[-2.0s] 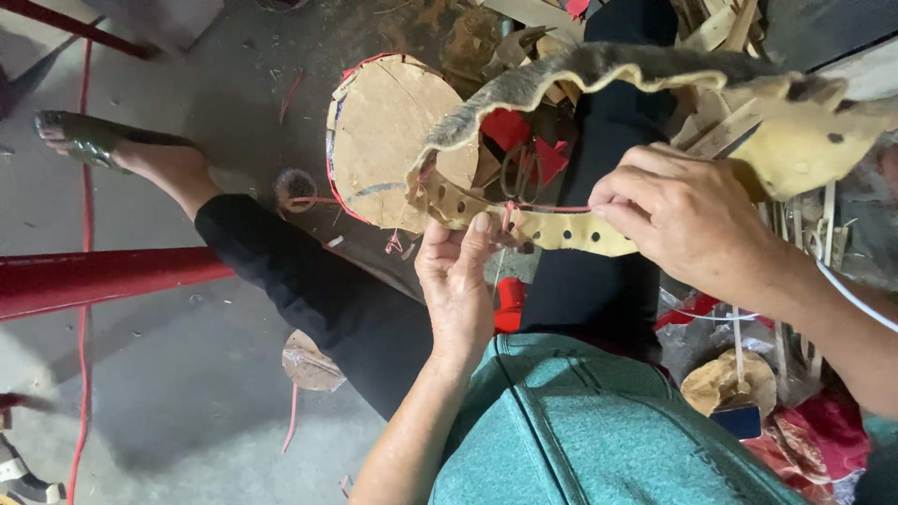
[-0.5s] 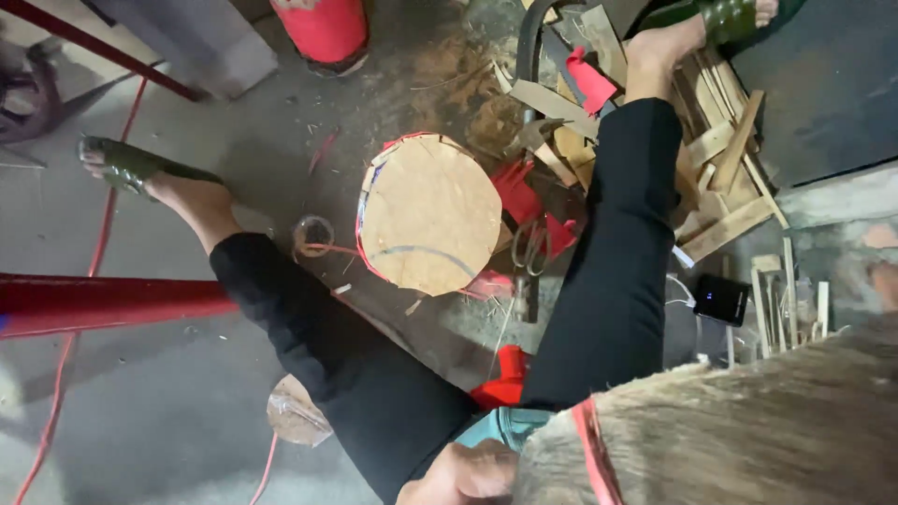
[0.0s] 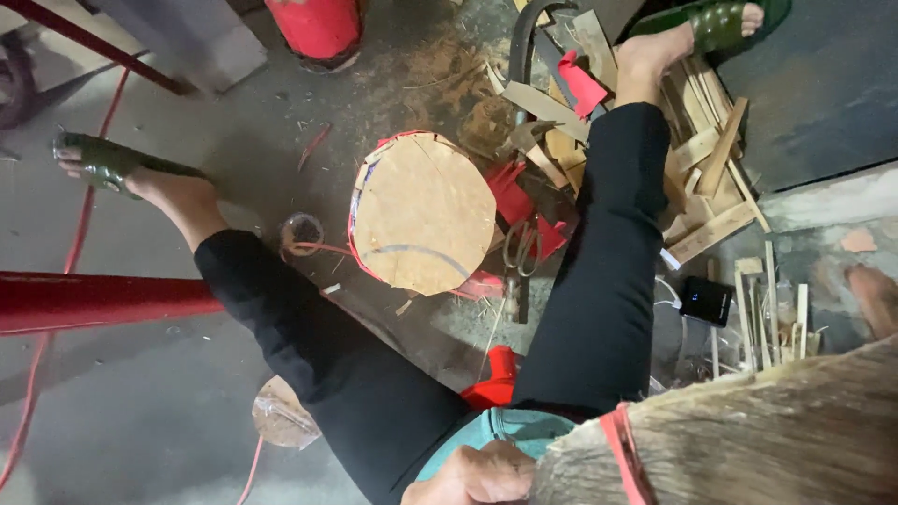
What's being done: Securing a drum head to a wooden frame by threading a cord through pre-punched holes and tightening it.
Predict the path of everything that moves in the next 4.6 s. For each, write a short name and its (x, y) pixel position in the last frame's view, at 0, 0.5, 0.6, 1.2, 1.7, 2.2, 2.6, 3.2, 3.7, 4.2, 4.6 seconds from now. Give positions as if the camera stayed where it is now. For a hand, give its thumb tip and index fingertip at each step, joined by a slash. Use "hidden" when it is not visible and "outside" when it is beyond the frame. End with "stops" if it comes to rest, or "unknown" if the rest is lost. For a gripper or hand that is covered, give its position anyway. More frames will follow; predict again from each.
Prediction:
perforated rawhide ring: hidden (682, 309) (651, 180) (630, 169) (638, 203) (649, 230) (640, 216) (634, 164) (626, 115) (630, 118) (631, 140)
pink cord: hidden (611, 410) (573, 357) (540, 303) (540, 298) (539, 301) (536, 300) (538, 288) (536, 294) stops

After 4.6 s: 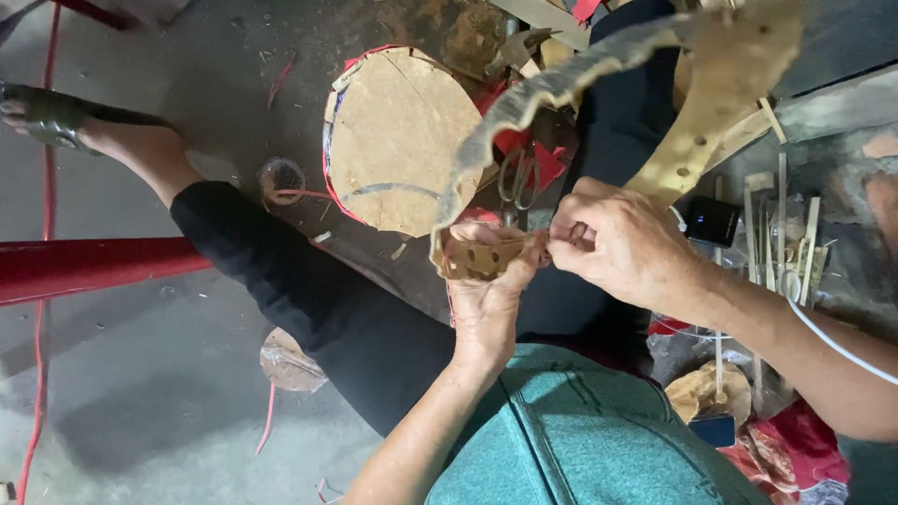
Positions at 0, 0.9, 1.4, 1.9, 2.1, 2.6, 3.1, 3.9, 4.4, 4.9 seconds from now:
perforated rawhide ring: (645, 42) (676, 27) (722, 23) (731, 31) (760, 30) (745, 52) (717, 35) (742, 57) (758, 173) (720, 240)
pink cord: (543, 247) (517, 233) (515, 231) (523, 238) (524, 238) (520, 228) (523, 231) (521, 227) (507, 222) (494, 228)
left hand: (542, 245)/(498, 239) (519, 240)/(469, 220) (522, 243)/(474, 221) (504, 252)/(484, 216) (510, 252)/(494, 221) (507, 242)/(492, 207) (514, 249)/(492, 203) (510, 227)/(494, 200) (513, 224)/(499, 192) (488, 228)/(476, 198)
right hand: (553, 244)/(570, 245) (535, 251)/(534, 237) (529, 236)/(537, 234) (537, 237)/(550, 229) (539, 232)/(550, 229) (533, 226)/(534, 225) (544, 232)/(542, 229) (532, 222)/(546, 238) (519, 213)/(524, 225) (509, 230)/(509, 236)

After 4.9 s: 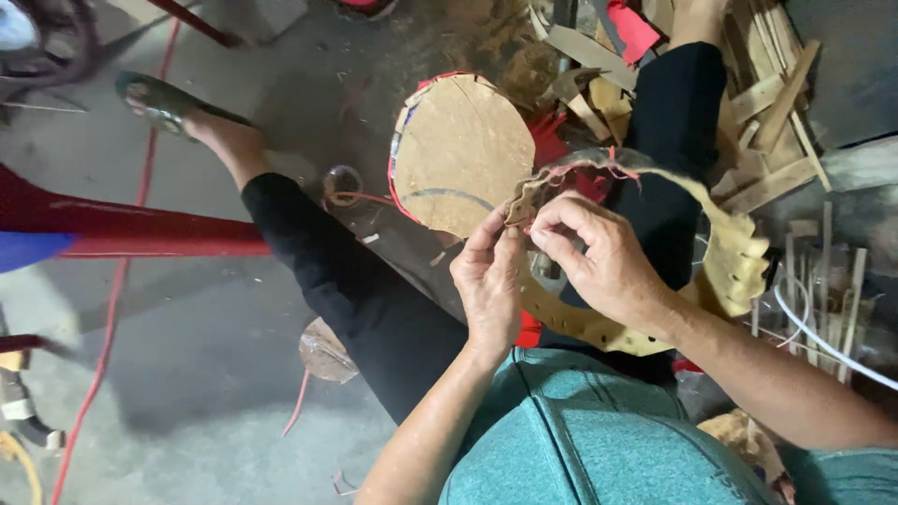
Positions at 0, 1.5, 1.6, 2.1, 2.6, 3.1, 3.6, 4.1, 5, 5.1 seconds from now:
perforated rawhide ring: (727, 252) (757, 276) (736, 263) (723, 218) (678, 200) (762, 118) (836, 29) outside outside outside
pink cord: (522, 227) hidden hidden (457, 210) (435, 195) (489, 126) (528, 69) (559, 104) (570, 84) (568, 83)
left hand: (516, 232)/(508, 205) (519, 268)/(508, 237) (497, 266)/(483, 234) (439, 219)/(426, 187) (423, 206)/(415, 177) (472, 148)/(477, 123) (507, 91)/(497, 54) (558, 140)/(559, 68) (584, 121)/(559, 45) (565, 114)/(552, 52)
right hand: (536, 229)/(535, 235) (548, 278)/(553, 282) (526, 276)/(533, 279) (470, 208)/(470, 209) (457, 190)/(454, 194) (503, 121)/(498, 134) (538, 80)/(545, 64) (571, 114)/(585, 91) (594, 117)/(605, 91) (595, 111)/(602, 89)

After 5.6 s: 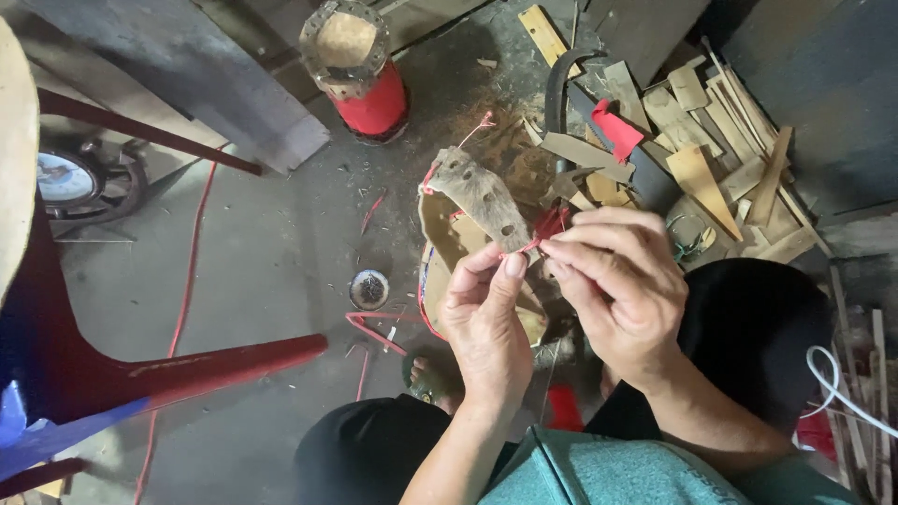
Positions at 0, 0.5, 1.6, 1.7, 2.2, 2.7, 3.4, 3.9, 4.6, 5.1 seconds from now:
perforated rawhide ring: (480, 203) (482, 201) (481, 185) (484, 185) (493, 187) (528, 189) (506, 185) (505, 182) (507, 177) (508, 174)
pink cord: (525, 250) (531, 241) (534, 253) (531, 252) (528, 254) (530, 262) (538, 271) (549, 265) (538, 258) (535, 259)
left hand: (521, 258)/(504, 240) (529, 254)/(511, 238) (550, 263)/(527, 236) (547, 262)/(524, 231) (534, 266)/(516, 226) (531, 275)/(527, 231) (521, 282)/(509, 246) (518, 283)/(473, 204) (527, 276)/(510, 240) (532, 274)/(516, 238)
right hand: (549, 252)/(542, 242) (552, 242)/(547, 246) (557, 249)/(557, 244) (556, 249)/(555, 244) (553, 252)/(549, 273) (558, 259)/(563, 297) (582, 295)/(576, 303) (603, 283)/(618, 277) (569, 296)/(573, 285) (554, 268)/(560, 259)

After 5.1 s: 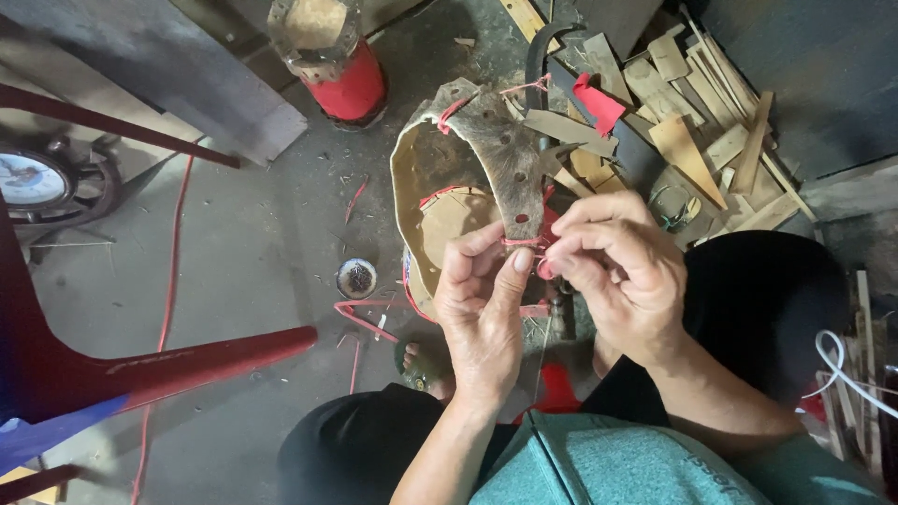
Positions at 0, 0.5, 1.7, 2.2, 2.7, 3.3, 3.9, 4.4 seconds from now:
perforated rawhide ring: (498, 157) (498, 155) (493, 168) (489, 174) (494, 172) (494, 164) (489, 177) (483, 179)
left hand: (528, 261)/(509, 223) (528, 262)/(514, 223) (524, 264)/(513, 232) (519, 265)/(509, 243) (524, 267)/(511, 245) (526, 269)/(519, 235) (519, 268)/(505, 248) (518, 269)/(507, 243)
right hand: (550, 253)/(556, 243) (540, 248)/(551, 237) (545, 261)/(555, 246) (539, 272)/(547, 261) (540, 280)/(548, 272) (542, 258)/(551, 257) (535, 278)/(542, 272) (534, 264)/(543, 260)

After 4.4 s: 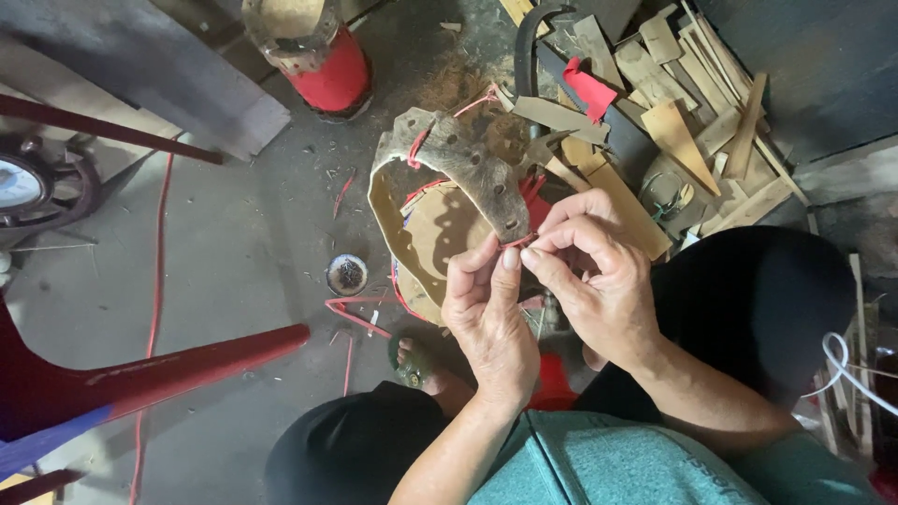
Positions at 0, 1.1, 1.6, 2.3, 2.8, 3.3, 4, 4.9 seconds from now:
perforated rawhide ring: (474, 171) (477, 167) (476, 166) (536, 143) (443, 78) (406, 8) (457, 144) (426, 194)
pink cord: (519, 241) (516, 237) (534, 247) (543, 241) hidden hidden (437, 225) (460, 276)
left hand: (512, 263)/(501, 237) (511, 250)/(499, 224) (499, 256)/(485, 235) (542, 247)/(517, 200) (551, 242)/(522, 255) (530, 235)/(539, 215) (452, 244)/(442, 205) (457, 281)/(466, 264)
right hand: (528, 258)/(538, 254) (530, 243)/(532, 242) (598, 240)/(593, 246) (576, 286)/(573, 288) (494, 219)/(512, 213) (500, 174)/(504, 175) (488, 242)/(470, 198) (502, 248)/(492, 256)

